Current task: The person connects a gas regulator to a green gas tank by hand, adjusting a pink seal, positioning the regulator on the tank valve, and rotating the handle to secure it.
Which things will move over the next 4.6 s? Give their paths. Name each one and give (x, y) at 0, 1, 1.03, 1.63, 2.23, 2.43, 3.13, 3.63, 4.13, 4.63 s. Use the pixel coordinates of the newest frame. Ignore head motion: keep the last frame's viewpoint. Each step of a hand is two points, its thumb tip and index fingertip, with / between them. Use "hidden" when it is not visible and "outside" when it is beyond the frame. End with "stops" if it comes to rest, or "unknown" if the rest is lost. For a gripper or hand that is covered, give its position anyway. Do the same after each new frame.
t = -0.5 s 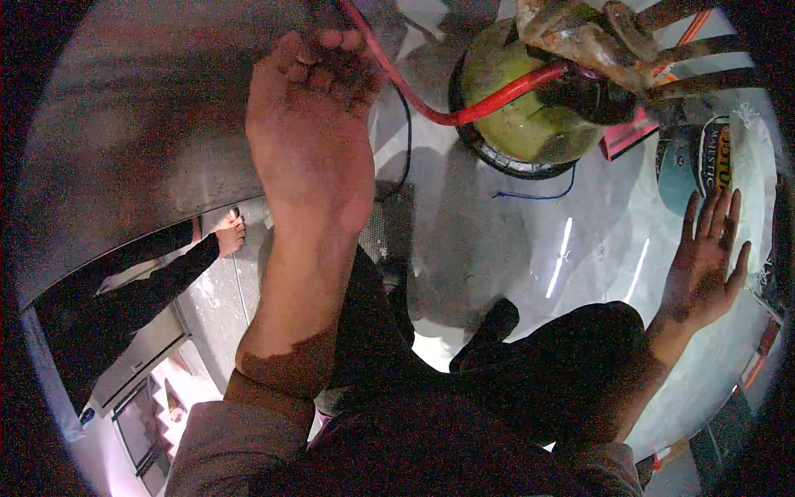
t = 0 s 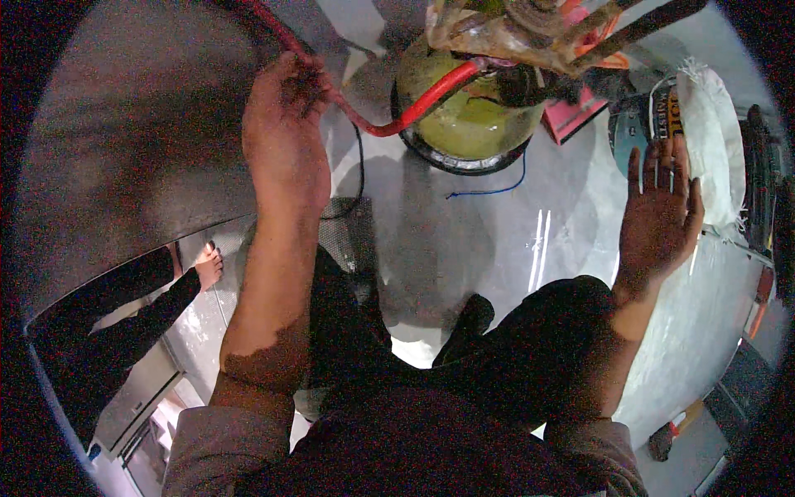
left hand: (276, 69)/(298, 57) (340, 44)/(351, 43) (341, 43)/(353, 43) (349, 42)/(361, 41) (353, 38)/(364, 41) (356, 40)/(367, 43) (350, 41)/(362, 42) (353, 40)/(364, 42) (349, 43)/(362, 43) (346, 42)/(359, 43)
right hand: (700, 184)/(676, 137) (686, 160)/(662, 118) (686, 160)/(662, 117) (681, 157)/(659, 115) (677, 149)/(654, 110) (675, 149)/(654, 111) (673, 146)/(653, 110) (675, 148)/(655, 112) (676, 152)/(657, 114) (679, 155)/(658, 116)

